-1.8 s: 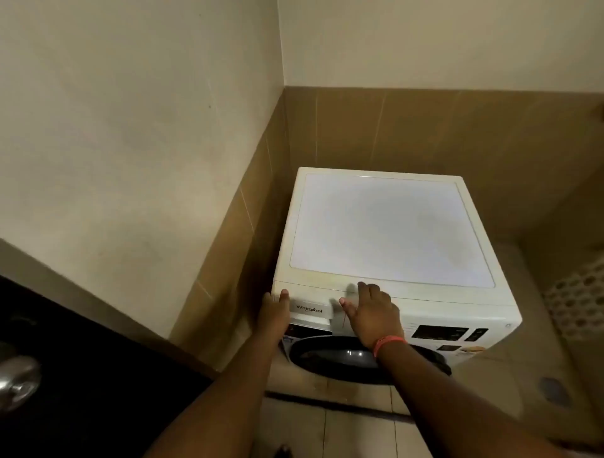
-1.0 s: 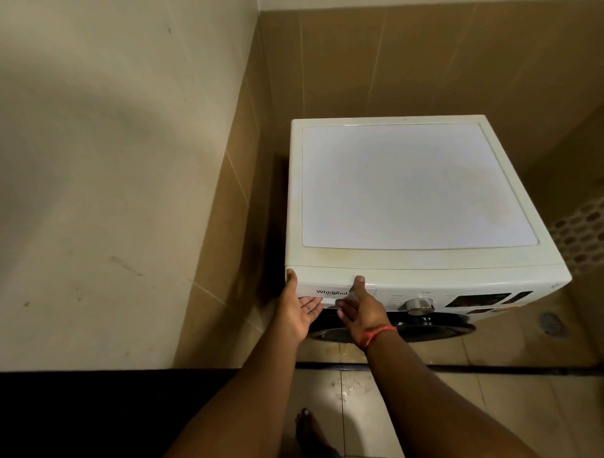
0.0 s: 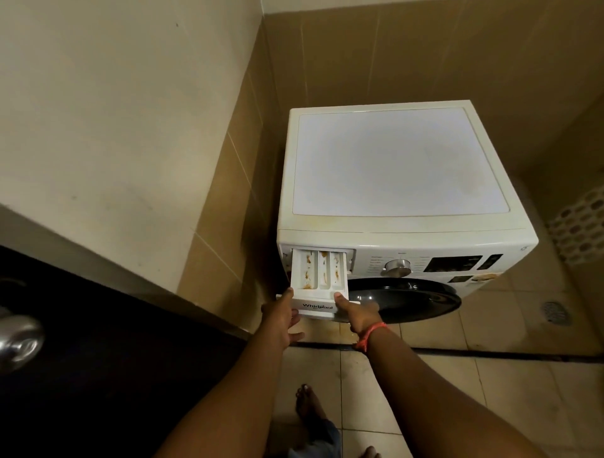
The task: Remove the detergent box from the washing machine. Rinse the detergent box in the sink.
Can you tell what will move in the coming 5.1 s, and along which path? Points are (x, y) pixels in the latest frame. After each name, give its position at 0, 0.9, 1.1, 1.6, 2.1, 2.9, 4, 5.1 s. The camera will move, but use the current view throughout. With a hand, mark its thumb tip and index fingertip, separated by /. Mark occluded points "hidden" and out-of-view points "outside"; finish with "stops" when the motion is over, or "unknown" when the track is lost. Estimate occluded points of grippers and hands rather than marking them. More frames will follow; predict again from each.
white detergent drawer: (318, 279) (317, 280) (315, 282) (315, 282) (316, 292) (353, 329) outside outside
left hand: (294, 289)/(287, 301) (297, 286)/(289, 274) (299, 282)/(296, 271) (299, 284)/(297, 269) (297, 304)/(295, 283) (328, 345)/(329, 319) outside outside
right hand: (333, 295)/(365, 304) (315, 288)/(328, 261) (313, 281)/(325, 256) (316, 283)/(323, 258) (315, 299)/(325, 267) (379, 337)/(386, 299) outside outside

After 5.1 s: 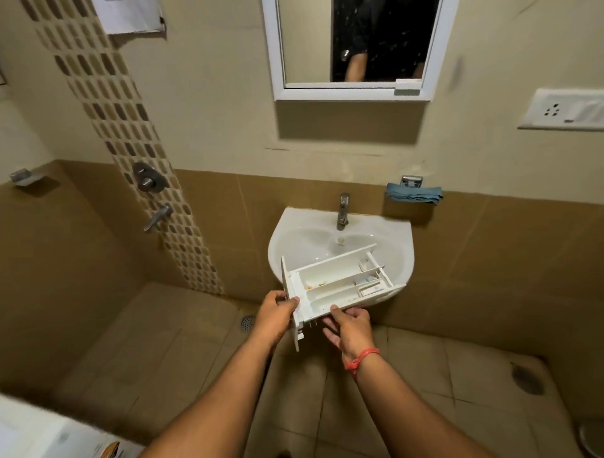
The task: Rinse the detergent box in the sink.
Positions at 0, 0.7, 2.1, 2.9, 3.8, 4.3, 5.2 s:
white detergent drawer: (335, 286) (345, 243) (340, 242) stops
left hand: (297, 300)/(292, 297) (309, 242)/(308, 238) (318, 237)/(311, 236) stops
right hand: (332, 309)/(341, 309) (374, 258)/(386, 260) (341, 201)/(346, 198) (354, 201)/(351, 197) (331, 226)/(331, 225) (334, 256)/(339, 251) (337, 228)/(335, 229)

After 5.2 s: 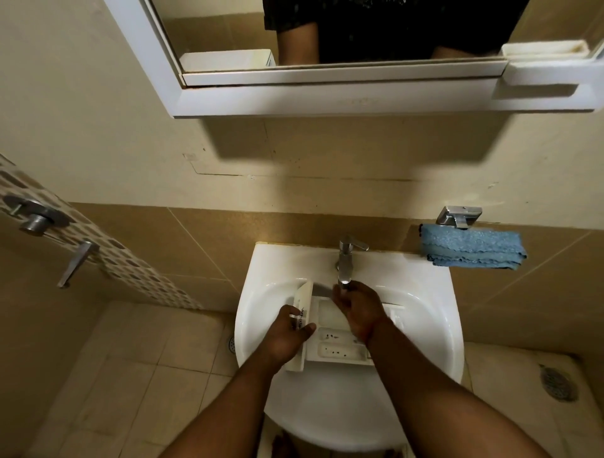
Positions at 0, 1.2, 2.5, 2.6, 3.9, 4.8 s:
right hand: (338, 298)/(334, 298) (340, 292)/(332, 288) (368, 339)/(365, 329) (356, 321)/(349, 318) (364, 331)/(358, 302) (333, 291)/(331, 286)

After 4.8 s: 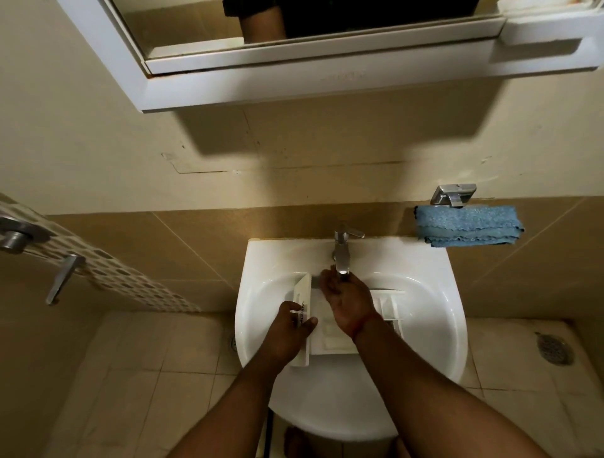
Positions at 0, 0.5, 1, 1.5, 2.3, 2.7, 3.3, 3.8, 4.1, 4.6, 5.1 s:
right hand: (331, 282)/(329, 277) (355, 330)/(348, 311) (347, 335)/(335, 311) (332, 332)/(321, 312) (338, 322)/(346, 310) (335, 290)/(327, 285) (332, 354)/(328, 322) (340, 283)/(331, 278) (329, 367)/(311, 336) (344, 373)/(331, 344) (332, 284)/(324, 281)

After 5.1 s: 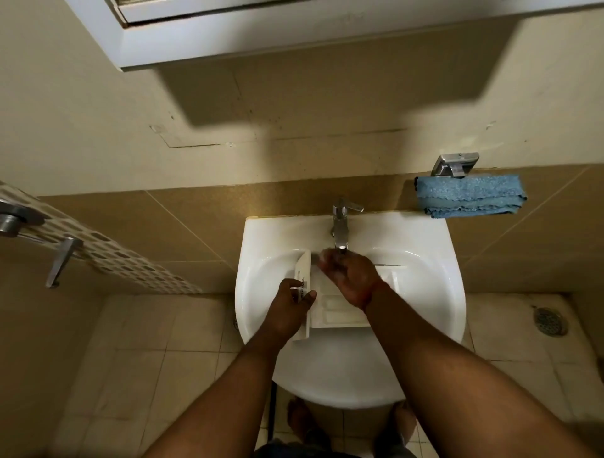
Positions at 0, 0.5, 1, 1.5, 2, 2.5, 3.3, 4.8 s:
white detergent drawer: (346, 300) (350, 296) (350, 296) (348, 297) (345, 298) (349, 295) (332, 294) (341, 301)
left hand: (313, 291)/(303, 285) (314, 290)/(303, 283) (313, 290)/(303, 285) (314, 290)/(304, 286) (312, 290)/(303, 286) (313, 291)/(304, 286) (299, 295)/(288, 283) (302, 315)/(287, 316)
right hand: (331, 259)/(323, 257) (380, 345)/(369, 316) (392, 311)/(382, 306) (340, 269)/(333, 268) (327, 240)/(314, 245) (352, 312)/(351, 307) (380, 314)/(371, 312) (366, 314)/(379, 300)

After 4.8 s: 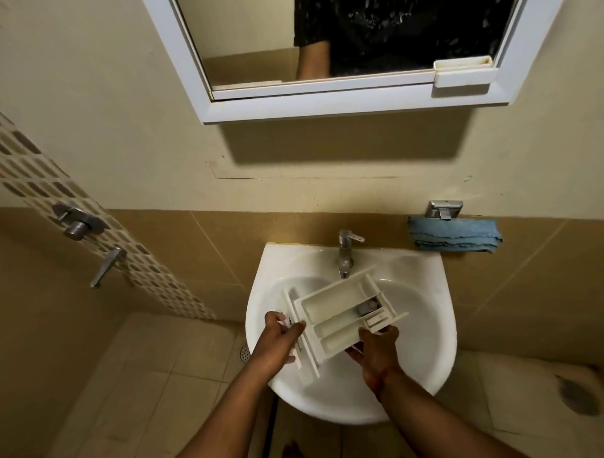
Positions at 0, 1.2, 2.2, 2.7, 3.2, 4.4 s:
white detergent drawer: (338, 316) (333, 312) (332, 305) (332, 306) (335, 306) (343, 311)
left hand: (302, 321)/(289, 322) (306, 316)/(307, 310) (314, 316)/(311, 305) (313, 315)/(310, 302) (314, 315)/(311, 302) (321, 315)/(320, 303)
right hand: (361, 332)/(374, 322) (359, 304)/(357, 289) (320, 326)/(324, 309) (324, 340)/(327, 325) (327, 335)/(326, 325) (361, 321)/(362, 309)

